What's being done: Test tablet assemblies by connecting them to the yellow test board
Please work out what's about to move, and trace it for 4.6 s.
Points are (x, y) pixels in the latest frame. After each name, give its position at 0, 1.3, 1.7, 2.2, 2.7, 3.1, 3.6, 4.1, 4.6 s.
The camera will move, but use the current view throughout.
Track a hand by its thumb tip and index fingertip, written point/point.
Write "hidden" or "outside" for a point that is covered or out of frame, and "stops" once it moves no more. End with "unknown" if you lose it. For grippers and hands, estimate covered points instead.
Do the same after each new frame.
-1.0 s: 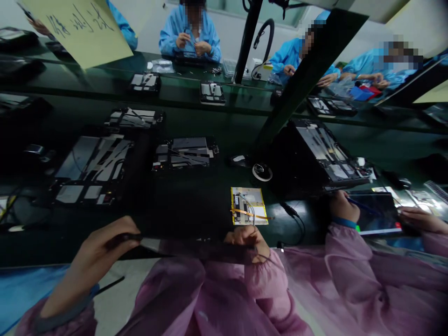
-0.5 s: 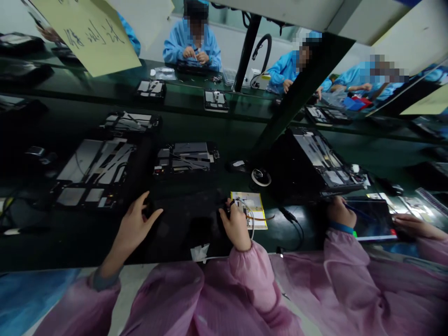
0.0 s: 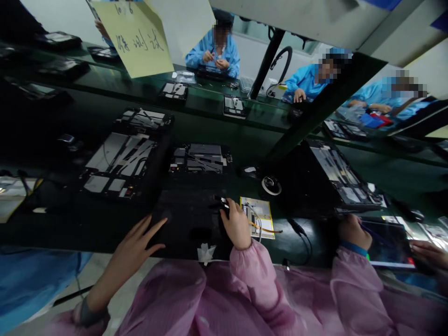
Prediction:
black tablet assembly: (190, 222) (187, 206) stops
left hand: (162, 242)/(165, 220) (245, 214)/(250, 212) (247, 215)/(249, 217) (239, 216)/(239, 217) stops
right hand: (224, 209)/(225, 199) (259, 219)/(254, 216) (257, 221)/(251, 219) (246, 225)/(242, 224) (249, 222)/(245, 223) (249, 224)/(243, 218) stops

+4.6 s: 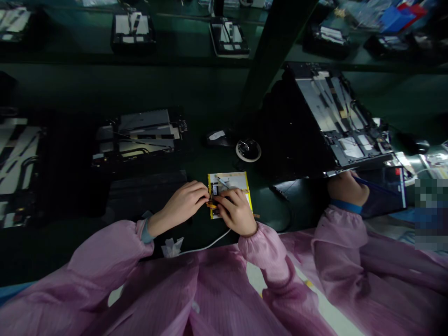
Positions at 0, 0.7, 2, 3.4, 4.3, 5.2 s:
white cable: (218, 240) (218, 240) (218, 240) (218, 240) (263, 223) (263, 224)
left hand: (208, 198)/(208, 200) (208, 197)/(207, 201) (194, 207)/(195, 202) (221, 235)/(228, 236) (197, 213)/(199, 215) (200, 214)/(202, 215)
right hand: (219, 205)/(213, 198) (220, 205)/(213, 199) (257, 212)/(255, 202) (251, 209)/(249, 205) (206, 211)/(201, 212) (210, 210)/(203, 213)

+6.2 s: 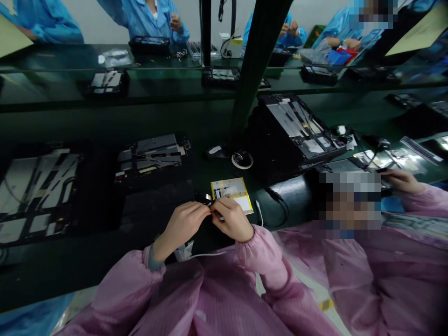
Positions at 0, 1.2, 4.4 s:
black tablet assembly: (157, 205) (163, 210) (155, 224)
left hand: (208, 212)/(207, 217) (115, 229)/(112, 216) (107, 245)/(114, 241)
right hand: (214, 212)/(211, 215) (243, 199)/(236, 190) (213, 277)/(207, 280)

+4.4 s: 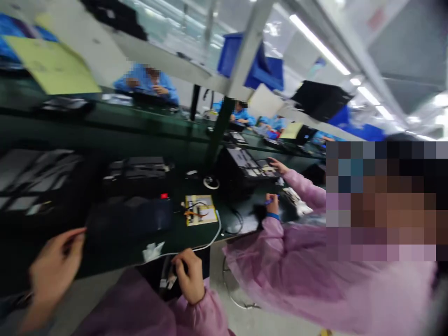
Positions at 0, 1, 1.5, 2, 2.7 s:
black tablet assembly: (130, 220) (131, 210) stops
left hand: (80, 233)/(85, 232) (96, 217)/(95, 208) stops
right hand: (179, 257)/(172, 265) (169, 226)/(164, 216) (130, 239)/(126, 230) (147, 224)/(141, 217) (143, 235)/(137, 228)

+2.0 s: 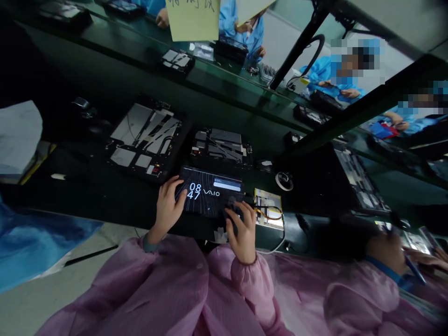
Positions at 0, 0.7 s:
right hand: (228, 221)/(223, 210) (222, 228)/(217, 218)

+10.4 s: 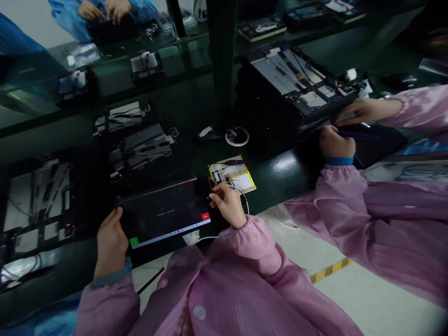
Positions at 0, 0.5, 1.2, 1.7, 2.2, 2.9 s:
black tablet assembly: (165, 212) (167, 210) (171, 207) (153, 198) (156, 194) (160, 188)
white cable: (246, 200) (243, 201) (236, 183) (228, 175) (243, 211) (194, 205)
right hand: (210, 195)/(212, 194) (207, 191)/(210, 191) (211, 195)/(207, 191) (206, 179)/(204, 176) (222, 147)/(218, 138) (161, 199)/(148, 189)

